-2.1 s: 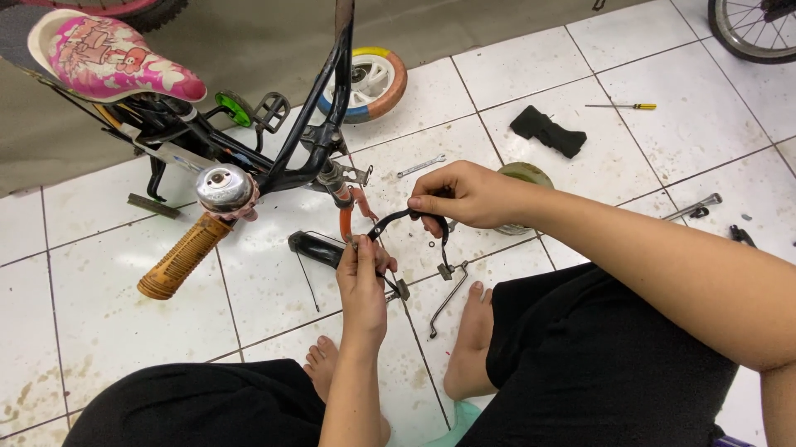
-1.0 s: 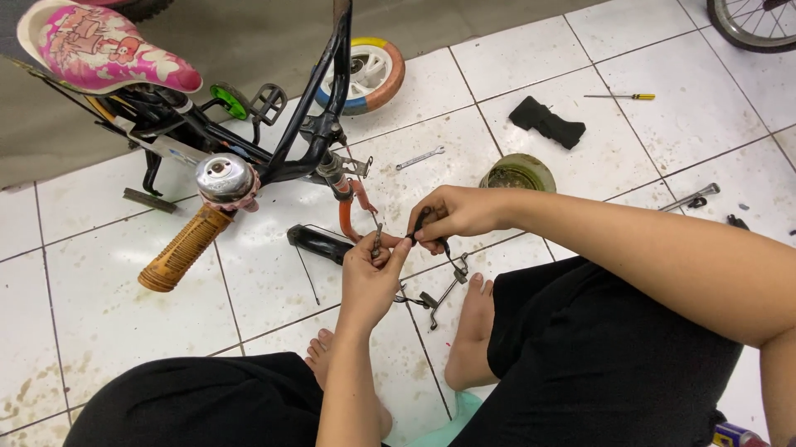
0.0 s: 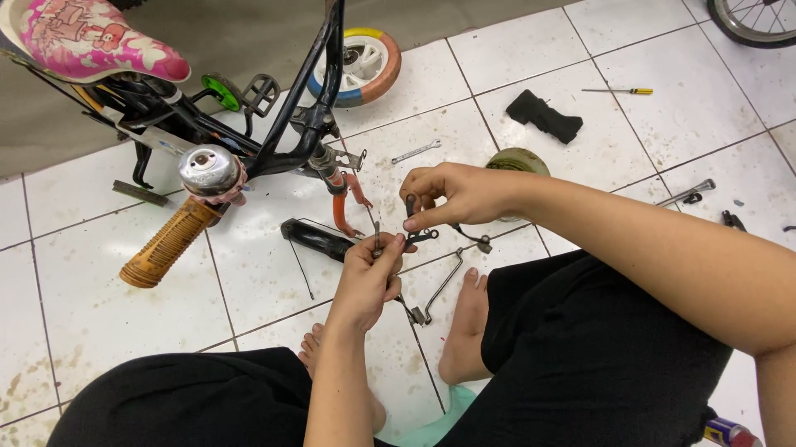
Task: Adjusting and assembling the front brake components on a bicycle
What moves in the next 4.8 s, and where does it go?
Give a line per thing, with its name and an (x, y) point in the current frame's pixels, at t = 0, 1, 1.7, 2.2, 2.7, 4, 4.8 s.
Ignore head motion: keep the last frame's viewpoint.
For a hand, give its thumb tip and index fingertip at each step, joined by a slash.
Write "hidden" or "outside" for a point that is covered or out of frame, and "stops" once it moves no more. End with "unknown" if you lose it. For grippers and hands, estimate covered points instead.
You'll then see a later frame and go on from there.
black brake caliper with pivot bolt: (412, 236) (390, 246) (404, 233) (400, 236) (392, 262) (384, 220) (379, 223)
left hand: (400, 237)/(406, 248) (367, 218)/(378, 237) (402, 234)/(406, 234) (395, 239)/(395, 243) (400, 244)/(402, 251) (378, 230)/(385, 235) (378, 232)/(385, 231)
right hand: (409, 225)/(411, 219) (392, 240)/(400, 233) (404, 228)/(408, 221) (395, 229)/(397, 224) (364, 252)/(352, 246) (396, 208)/(389, 214) (395, 220)/(393, 228)

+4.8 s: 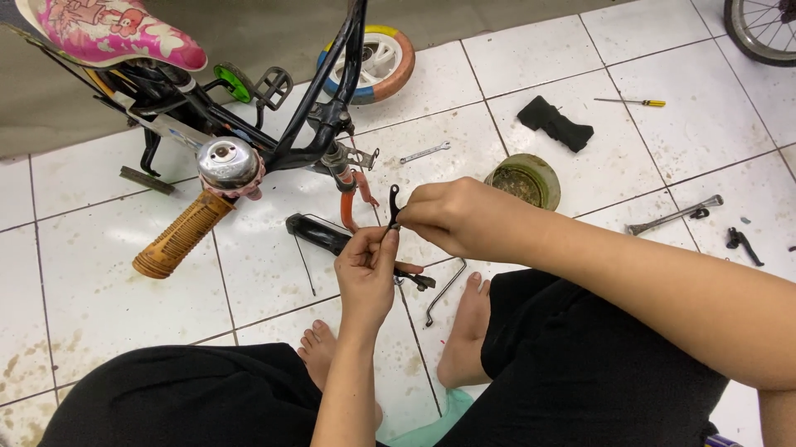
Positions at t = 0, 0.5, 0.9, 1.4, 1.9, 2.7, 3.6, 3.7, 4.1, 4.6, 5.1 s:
black brake caliper with pivot bolt: (394, 223) (379, 219) (379, 220) (386, 226) (379, 222) (392, 219) (389, 215) (389, 215) (388, 222) (363, 222) (356, 229)
left hand: (392, 232)/(399, 231) (380, 231)/(387, 231) (382, 230)/(388, 228) (377, 224)/(386, 230) (367, 223)/(375, 225) (390, 228)/(389, 219) (381, 228)/(361, 219) (381, 226)/(363, 224) (390, 225)/(394, 211) (365, 227)/(367, 210) (358, 232)/(361, 224)
right hand: (412, 221)/(410, 230) (400, 222)/(394, 225) (399, 225)/(392, 226) (394, 220)/(387, 220) (405, 213)/(397, 209) (408, 222)/(392, 211) (403, 208)/(395, 202) (401, 209)/(394, 202) (396, 211)/(392, 206) (413, 208)/(413, 207) (433, 220)/(430, 219)

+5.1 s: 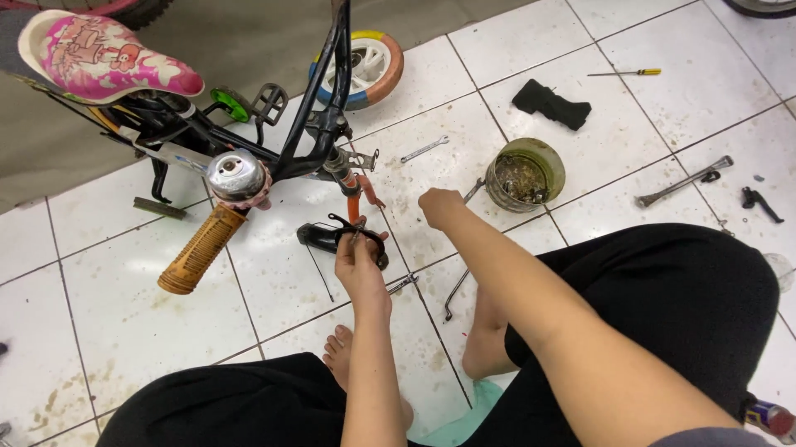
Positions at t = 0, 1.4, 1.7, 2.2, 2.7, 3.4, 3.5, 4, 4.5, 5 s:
black brake caliper with pivot bolt: (358, 231) (358, 228) (357, 226) (358, 229) (374, 216) stops
small metal nut or washer: hidden (435, 227) (435, 225) (391, 228) (378, 211) (378, 227) (379, 226) (378, 224) (380, 216) (378, 216)
left hand: (361, 234)/(363, 225) (361, 234)/(364, 221) (359, 233)/(361, 220) (366, 236)/(365, 225) (392, 225)/(389, 218) (394, 230)/(386, 219) (393, 229)/(385, 217) (393, 228)/(384, 217) (399, 231)/(387, 208) (383, 227)/(382, 217)
right hand: (435, 215)/(433, 214) (441, 231)/(441, 223) (440, 230)/(439, 225) (390, 230)/(397, 226) (401, 208)/(401, 207) (396, 229)/(398, 227) (398, 227)/(400, 226) (397, 220)/(399, 225) (393, 217)/(398, 218) (395, 217)/(393, 215)

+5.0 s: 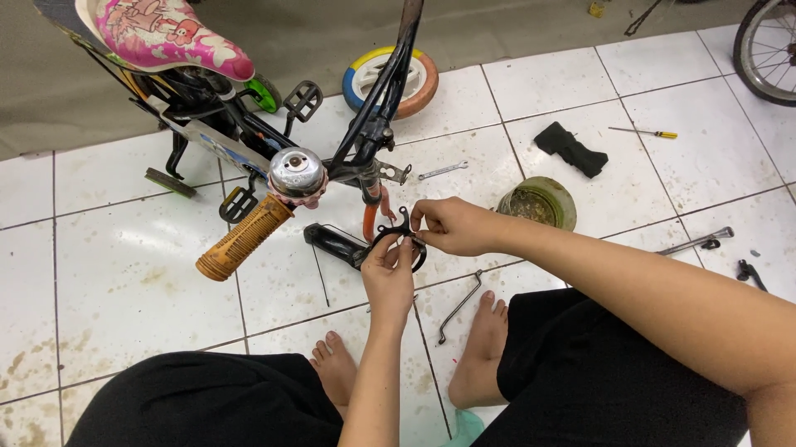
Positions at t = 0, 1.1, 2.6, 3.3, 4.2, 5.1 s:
black brake caliper with pivot bolt: (399, 231) (380, 231) (391, 228) (399, 231) (390, 231) (367, 231)
left hand: (406, 243)/(405, 233) (384, 238)/(384, 234) (400, 236)/(402, 223) (409, 239)/(411, 233) (399, 237)/(397, 225) (373, 237)/(370, 230)
right hand: (423, 235)/(420, 233) (414, 234)/(404, 228) (409, 246)/(401, 242) (424, 248)/(405, 244) (419, 243)/(405, 240) (404, 242)/(403, 241)

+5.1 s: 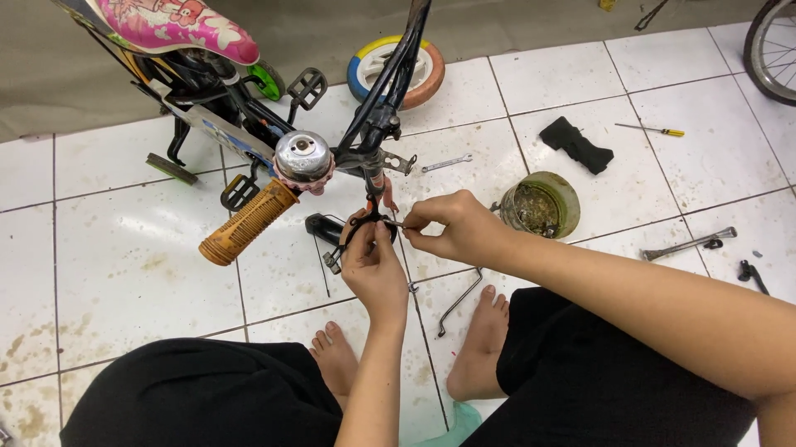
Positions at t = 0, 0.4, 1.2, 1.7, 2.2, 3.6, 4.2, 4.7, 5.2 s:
black brake caliper with pivot bolt: (372, 221) (372, 221) (370, 223) (372, 224) (375, 223) (377, 223) (381, 222) (385, 222) (401, 210)
left hand: (378, 228)/(375, 220) (378, 224)/(373, 218) (375, 228)/(372, 221) (378, 228)/(374, 221) (381, 229)/(379, 221) (384, 227)/(383, 221) (387, 228)/(386, 222) (390, 227)/(388, 218) (409, 228)/(407, 210)
right hand: (409, 232)/(408, 232) (405, 234)/(402, 233) (404, 228)/(399, 233) (404, 235)/(404, 237) (412, 218)/(410, 243) (409, 237)/(414, 241) (413, 219)/(414, 246) (410, 221)/(413, 251) (418, 204)/(407, 212)

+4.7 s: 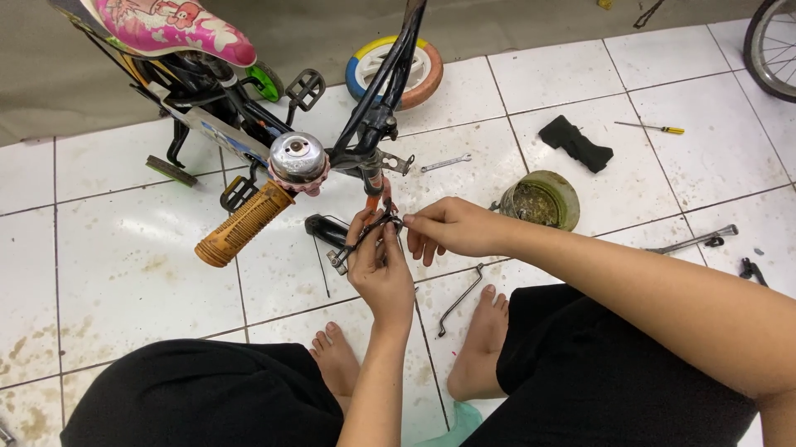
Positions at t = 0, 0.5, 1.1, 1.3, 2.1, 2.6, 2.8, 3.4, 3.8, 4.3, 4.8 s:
black brake caliper with pivot bolt: (382, 221) (398, 210) (419, 223) (428, 233) (427, 225) stops
left hand: (387, 227)/(385, 218) (406, 227)/(404, 209) (383, 221)/(424, 219) (395, 224)/(431, 226) (433, 231)/(425, 214) (440, 234)/(426, 217) stops
right hand: (406, 220)/(410, 250) (414, 203)/(404, 211) (439, 216)/(423, 216) (445, 224)/(430, 227) (447, 217)/(438, 211) (447, 214)/(451, 222) (442, 213)/(465, 230) (449, 218)/(462, 226) (442, 218)/(474, 234) (444, 219)/(474, 240) (439, 218)/(469, 239)

